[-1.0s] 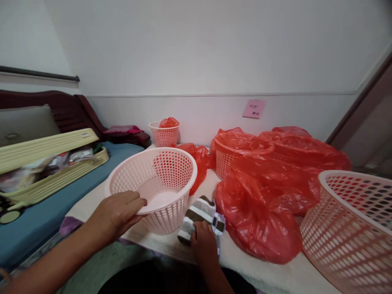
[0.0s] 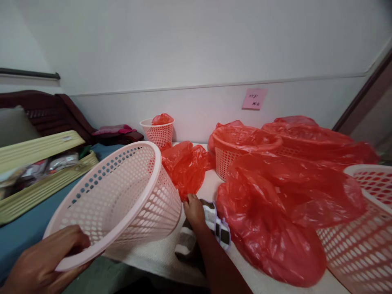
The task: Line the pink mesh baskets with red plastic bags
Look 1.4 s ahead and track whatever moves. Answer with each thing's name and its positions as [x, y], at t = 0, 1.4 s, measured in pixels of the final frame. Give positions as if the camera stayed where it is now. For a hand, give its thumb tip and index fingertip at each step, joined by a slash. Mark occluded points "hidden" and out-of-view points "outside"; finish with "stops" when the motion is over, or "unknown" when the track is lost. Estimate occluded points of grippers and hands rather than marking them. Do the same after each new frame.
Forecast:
right hand: [187, 201]/[185, 201] [112, 252]/[109, 236]

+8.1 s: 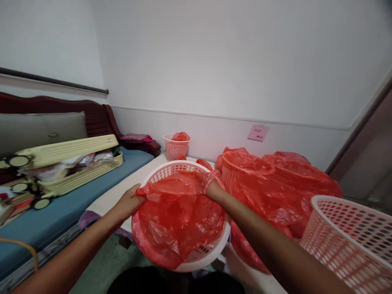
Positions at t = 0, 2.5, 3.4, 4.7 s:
red plastic bag: [178, 219] [186, 221] [183, 218] [187, 218]
right hand: [189, 181]/[187, 181] [216, 185]/[215, 185] unknown

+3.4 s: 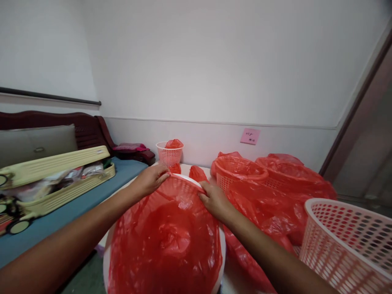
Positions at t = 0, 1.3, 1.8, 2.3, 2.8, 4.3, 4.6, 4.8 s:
pink mesh basket: [167, 233] [173, 235] [179, 231] [183, 231] [184, 224] [181, 220] [181, 212] [180, 211]
red plastic bag: [167, 237] [174, 235] [179, 231] [183, 231] [186, 223] [179, 209] [181, 201] [180, 199]
left hand: [171, 173]/[168, 178] [176, 168]/[172, 172] [162, 166]/[159, 176] [154, 178]/[152, 185] [145, 179]/[144, 190] unknown

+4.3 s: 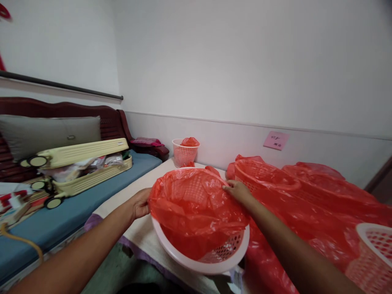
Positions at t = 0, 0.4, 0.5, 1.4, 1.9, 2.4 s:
pink mesh basket: [200, 222] [201, 214] [200, 213] [193, 209] stops
red plastic bag: [197, 210] [201, 202] [200, 200] [196, 185] stops

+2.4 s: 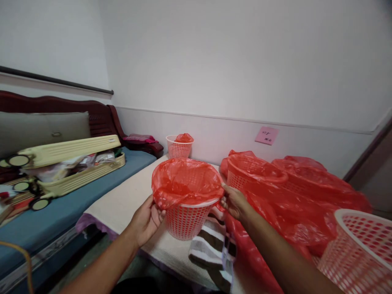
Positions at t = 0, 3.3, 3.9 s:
red plastic bag: [187, 182] [184, 182] [185, 191]
right hand: [220, 183]/[219, 186] [224, 185]/[224, 186] [192, 224]/[193, 227]

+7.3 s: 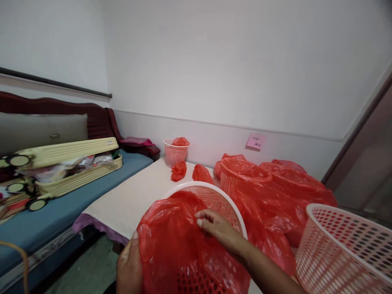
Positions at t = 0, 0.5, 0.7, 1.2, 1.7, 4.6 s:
pink mesh basket: [193, 243] [194, 243] [195, 244] [198, 242] [195, 241] [181, 214]
red plastic bag: [187, 247] [189, 246] [196, 244] [199, 240] [195, 238] [181, 213]
left hand: [138, 229]/[149, 232] [144, 228]/[149, 230] [145, 229]/[151, 232] [150, 231]/[160, 232] [148, 221]/[154, 226] unknown
right hand: [197, 220]/[198, 221] [201, 215]/[205, 219] [216, 197]/[216, 203] [215, 184]/[217, 190] [217, 188]/[223, 191] [220, 198]/[220, 201]

